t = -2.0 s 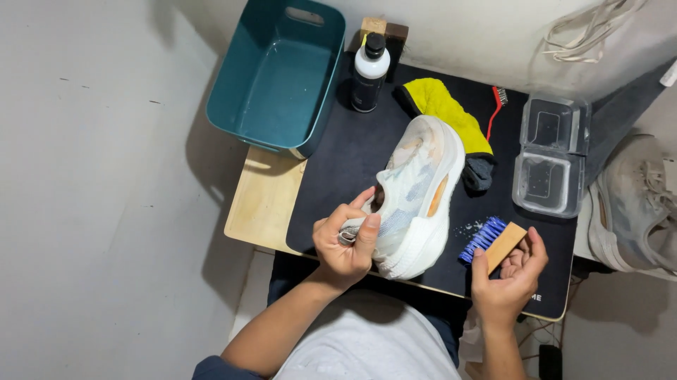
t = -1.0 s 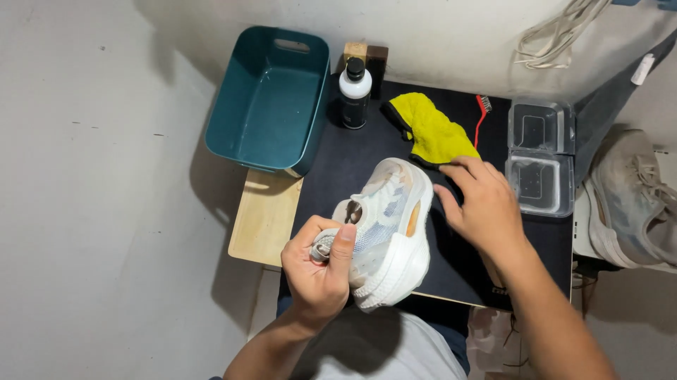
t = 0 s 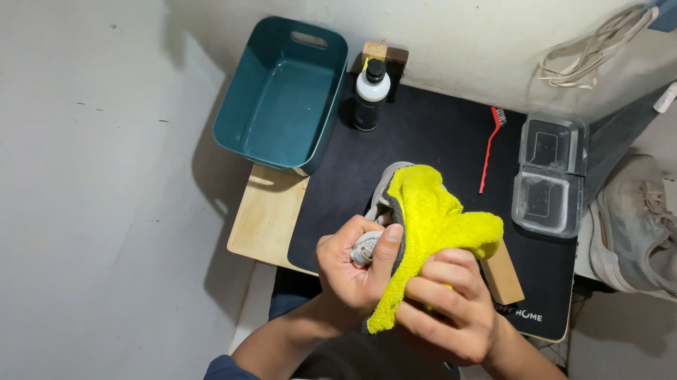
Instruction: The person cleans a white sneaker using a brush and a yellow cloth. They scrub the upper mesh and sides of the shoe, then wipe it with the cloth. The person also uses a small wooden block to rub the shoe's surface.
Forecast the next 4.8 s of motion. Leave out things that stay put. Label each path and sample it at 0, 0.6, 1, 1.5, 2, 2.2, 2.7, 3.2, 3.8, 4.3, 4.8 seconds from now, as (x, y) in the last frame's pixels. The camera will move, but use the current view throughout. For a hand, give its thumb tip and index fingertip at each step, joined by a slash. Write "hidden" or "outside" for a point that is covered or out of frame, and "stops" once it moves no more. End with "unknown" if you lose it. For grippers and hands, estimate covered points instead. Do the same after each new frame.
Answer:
white sneaker with orange sole insert: (383, 206) (410, 260) (385, 251) (371, 243) (405, 220) (408, 211) (411, 205) (393, 213) (395, 194) (384, 192) (385, 193)
wooden brush with blue bristles: (501, 272) (501, 272) (501, 272) (501, 272) (501, 272) (501, 272) (501, 272) (501, 272) (488, 257) (552, 184) (551, 192)
yellow and grey cloth: (432, 227) (425, 192) (447, 160) (438, 115) stops
left hand: (399, 232)/(387, 255) (382, 245)/(377, 263) (333, 265)/(331, 280) (312, 264)/(308, 276) (338, 241)/(338, 254) (364, 244)/(339, 211) (351, 255)/(336, 205) (367, 275)/(344, 250) (369, 235)/(342, 242) (352, 227)/(331, 236) (353, 226)/(331, 235)
right hand: (394, 312)/(392, 308) (441, 227)/(428, 207) (476, 129)/(474, 136) (440, 161)/(438, 149) (428, 233)/(419, 199) (431, 225)/(424, 193) (432, 233)/(430, 197) (413, 227)/(420, 197) (484, 262)/(503, 238) (544, 191)/(565, 168) (541, 196)/(561, 176)

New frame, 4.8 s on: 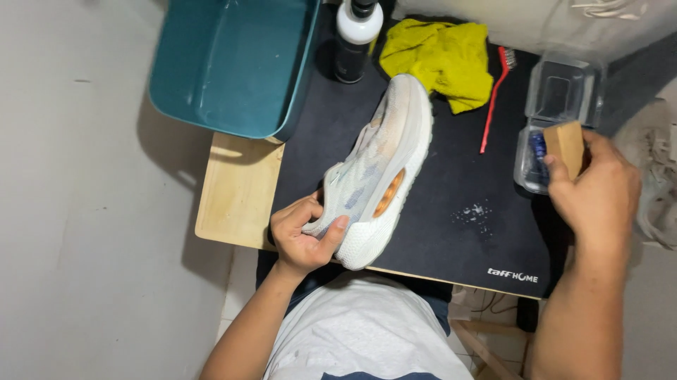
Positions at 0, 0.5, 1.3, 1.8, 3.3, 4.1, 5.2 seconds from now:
white sneaker with orange sole insert: (379, 173) (378, 178) (372, 189) (374, 199) (381, 179) (381, 183) (382, 185)
wooden brush with blue bristles: (561, 150) (610, 155) (600, 160) (606, 162) (404, 234) (391, 265) (395, 259)
left hand: (342, 217)/(316, 228) (341, 221)/(320, 231) (334, 228)/(314, 238) (338, 242)/(321, 242) (357, 233)/(328, 240) stops
right hand: (553, 158)/(577, 133) (589, 161)/(645, 149) (574, 176)/(633, 161) (579, 176)/(637, 165) (354, 295)/(379, 278) (356, 311)/(360, 304) (352, 315)/(376, 309)

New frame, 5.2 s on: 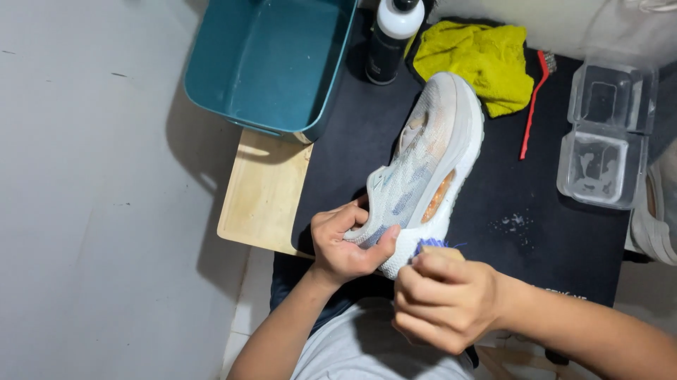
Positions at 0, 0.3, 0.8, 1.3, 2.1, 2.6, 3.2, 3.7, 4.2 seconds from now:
wooden brush with blue bristles: (438, 256) (450, 223) (452, 237) (473, 223) (464, 225) (457, 247) (443, 271) (476, 224) (485, 237)
left hand: (396, 229)/(360, 235) (397, 230)/(361, 236) (399, 231)/(361, 238) (403, 231)/(365, 238) (398, 229)/(362, 238) (399, 231)/(367, 238) (402, 228)/(367, 239) (405, 230)/(372, 241) (407, 230)/(372, 242)
right hand: (396, 312)/(421, 309) (412, 292)/(428, 267) (411, 308)/(431, 288) (450, 222)/(466, 201) (406, 276)/(428, 262) (431, 239)/(453, 222) (398, 313)/(407, 314) (445, 273)/(453, 246) (456, 237)/(470, 213)

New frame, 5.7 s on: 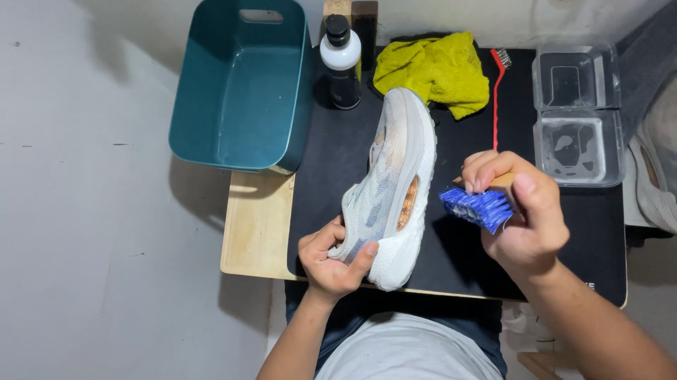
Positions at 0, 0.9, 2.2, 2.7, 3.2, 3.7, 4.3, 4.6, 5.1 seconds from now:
white sneaker with orange sole insert: (391, 190) (389, 222) (378, 235) (373, 233) (375, 229) (380, 232) (378, 230) (372, 240) (372, 231)
wooden brush with blue bristles: (481, 203) (502, 217) (453, 181) (444, 216) (448, 218) (469, 155) (440, 240) (454, 192) (437, 246)
left hand: (374, 244)/(344, 254) (369, 281)/(327, 237) (376, 292)/(333, 225) (374, 292)/(340, 232) (374, 284)/(344, 229) stops
right hand: (523, 182)/(477, 192) (560, 201)/(508, 193) (454, 209)/(448, 162) (419, 229)/(428, 200) (429, 224)/(433, 202) (447, 159)/(451, 153) (419, 288)/(411, 254) (429, 201)/(443, 178) (414, 276)/(419, 245)

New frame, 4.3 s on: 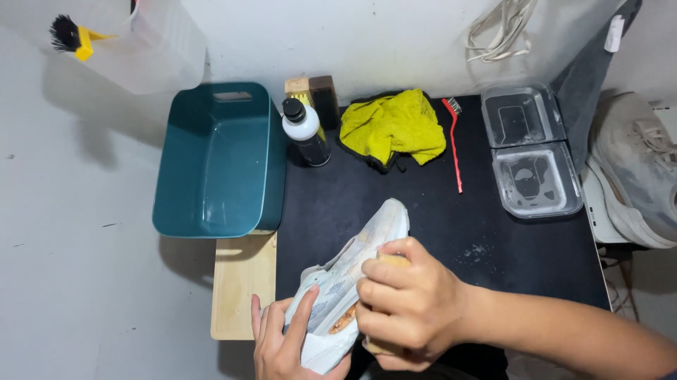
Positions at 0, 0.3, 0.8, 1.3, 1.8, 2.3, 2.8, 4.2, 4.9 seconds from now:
wooden brush with blue bristles: (389, 296) (399, 246) (387, 302) (387, 293) (393, 285) (407, 234) (410, 207) (402, 254) (388, 275)
right hand: (371, 348)/(366, 311) (377, 257)/(389, 233) (366, 335)/(372, 301) (369, 341)/(375, 313) (371, 321)/(375, 288) (383, 241)/(389, 220) (388, 210)/(400, 203) (379, 264)/(387, 239) (370, 340)/(368, 307)

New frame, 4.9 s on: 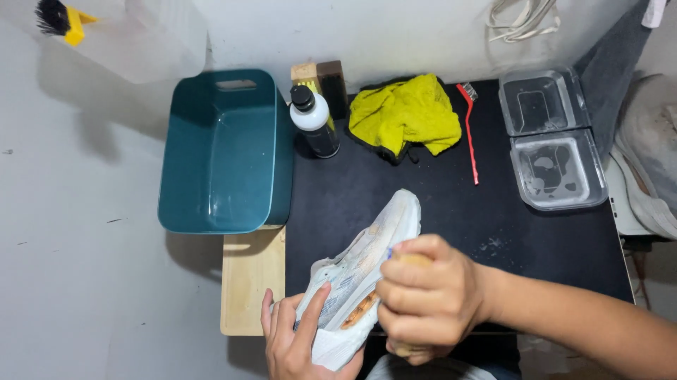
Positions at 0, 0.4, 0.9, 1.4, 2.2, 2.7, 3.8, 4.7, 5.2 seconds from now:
white sneaker with orange sole insert: (360, 274) (361, 276) (359, 274) (360, 277) (363, 283) (363, 281) (366, 287) stops
wooden brush with blue bristles: (408, 277) (394, 286) (394, 286) (402, 287) (421, 185) (428, 195) (432, 203) (430, 204) (425, 192)
left hand: (362, 330)/(327, 287) (365, 337)/(329, 286) (361, 336)/(328, 289) (359, 335)/(328, 289) (360, 338)/(326, 289) (361, 339)/(329, 290) (362, 347)/(332, 297) stops
right hand: (392, 346)/(387, 309) (369, 349)/(384, 330) (371, 356)/(380, 334) (373, 356)/(377, 325) (399, 190)/(410, 187) (401, 199)/(416, 193) (408, 210)/(420, 202) (406, 208)/(416, 201) (403, 197)/(416, 195)

